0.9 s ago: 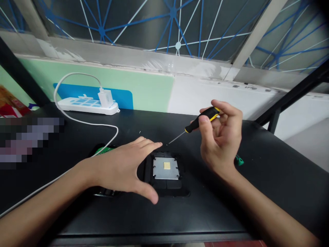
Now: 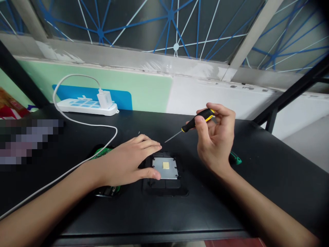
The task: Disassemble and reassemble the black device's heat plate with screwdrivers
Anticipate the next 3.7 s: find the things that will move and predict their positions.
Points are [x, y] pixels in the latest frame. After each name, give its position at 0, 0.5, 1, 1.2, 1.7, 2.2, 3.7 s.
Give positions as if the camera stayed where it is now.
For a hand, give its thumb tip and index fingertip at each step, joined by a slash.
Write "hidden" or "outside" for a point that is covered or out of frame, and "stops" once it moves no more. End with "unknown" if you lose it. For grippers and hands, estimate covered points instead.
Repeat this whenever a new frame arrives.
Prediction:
black and yellow screwdriver: [191, 123] [199, 128] [191, 136] [197, 135] [191, 142] [188, 147] [190, 152]
left hand: [162, 178]/[162, 149] [161, 181]/[162, 150] [162, 186]/[162, 154] [157, 201]/[161, 154] [156, 205]/[159, 155] [154, 203]/[158, 154] [155, 201]/[159, 153]
right hand: [197, 119]/[206, 107] [199, 115]/[203, 98] [186, 121]/[187, 113] [201, 118]/[204, 107] [192, 129]/[197, 113] [194, 137]/[194, 118] [207, 140]/[196, 127]

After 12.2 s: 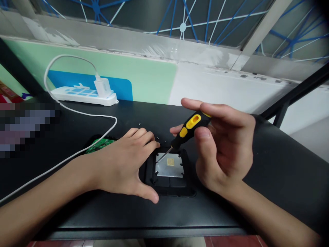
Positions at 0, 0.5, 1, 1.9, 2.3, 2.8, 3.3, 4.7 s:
black and yellow screwdriver: [182, 135] [181, 135] [183, 138] [167, 137] [178, 136] [175, 140] [176, 138] [179, 141]
left hand: [158, 202]/[157, 154] [159, 201]/[159, 151] [159, 200]/[165, 152] [158, 200]/[166, 152] [158, 199]/[161, 149] [159, 200]/[161, 153] stops
right hand: [193, 136]/[207, 107] [175, 145]/[197, 110] [171, 149]/[197, 120] [169, 141]/[165, 116] [161, 140]/[181, 115] [159, 155]/[180, 121] [176, 145]/[183, 113] [179, 133]/[190, 109]

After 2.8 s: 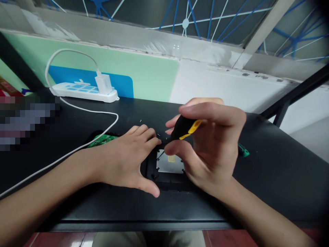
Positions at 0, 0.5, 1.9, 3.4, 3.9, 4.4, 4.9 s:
right hand: [162, 149]/[185, 113] [178, 139]/[188, 106] [182, 127]/[194, 102] [185, 128]/[197, 103] [187, 125]/[196, 105] [185, 123]/[192, 106] [189, 120]/[189, 101]

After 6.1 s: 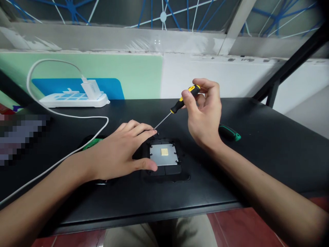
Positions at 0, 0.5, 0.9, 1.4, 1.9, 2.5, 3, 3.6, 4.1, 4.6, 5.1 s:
black and yellow screwdriver: [178, 106] [195, 111] [188, 128] [190, 126] [193, 121] stops
silver heat plate with yellow pad: [163, 154] [163, 154] [163, 154] [163, 154] [163, 155] [167, 139] [167, 137] [165, 137] [164, 134] [163, 138] [159, 143]
left hand: [161, 169]/[159, 136] [159, 161]/[153, 138] [158, 171]/[157, 144] [156, 193]/[157, 149] [153, 190]/[159, 144] [161, 177]/[157, 126] [159, 154]/[159, 121] [158, 145]/[157, 124] [158, 144]/[156, 123] [155, 144]/[155, 125] [163, 149]/[160, 130]
right hand: [186, 90]/[191, 83] [194, 90]/[191, 81] [176, 115]/[175, 111] [170, 127]/[170, 126] [169, 170]/[167, 147] [171, 153]/[171, 130] [172, 152]/[173, 125] [170, 153]/[172, 120] [170, 150]/[169, 120] [165, 163]/[166, 126] [163, 169]/[160, 124]

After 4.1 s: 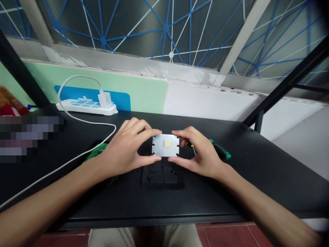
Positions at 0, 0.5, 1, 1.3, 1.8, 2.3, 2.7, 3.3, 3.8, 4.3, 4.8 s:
silver heat plate with yellow pad: [166, 145] [164, 149] [161, 152] [162, 151] [165, 154] [163, 145] [163, 145] [162, 147] [160, 152] [167, 152] [162, 148]
left hand: [159, 154]/[160, 135] [157, 154]/[158, 137] [164, 158]/[163, 142] [164, 160]/[165, 142] [164, 167]/[167, 145] [158, 156]/[158, 137] [153, 153]/[153, 137] [154, 154]/[155, 137] [161, 158]/[160, 142] [168, 168]/[166, 143] [164, 161]/[163, 139]
right hand: [169, 160]/[171, 134] [165, 171]/[168, 138] [162, 176]/[164, 137] [161, 170]/[162, 138] [161, 163]/[163, 142] [167, 155]/[168, 135] [169, 156]/[171, 135] [168, 158]/[170, 138] [163, 166]/[165, 141] [159, 174]/[160, 141] [164, 160]/[166, 138]

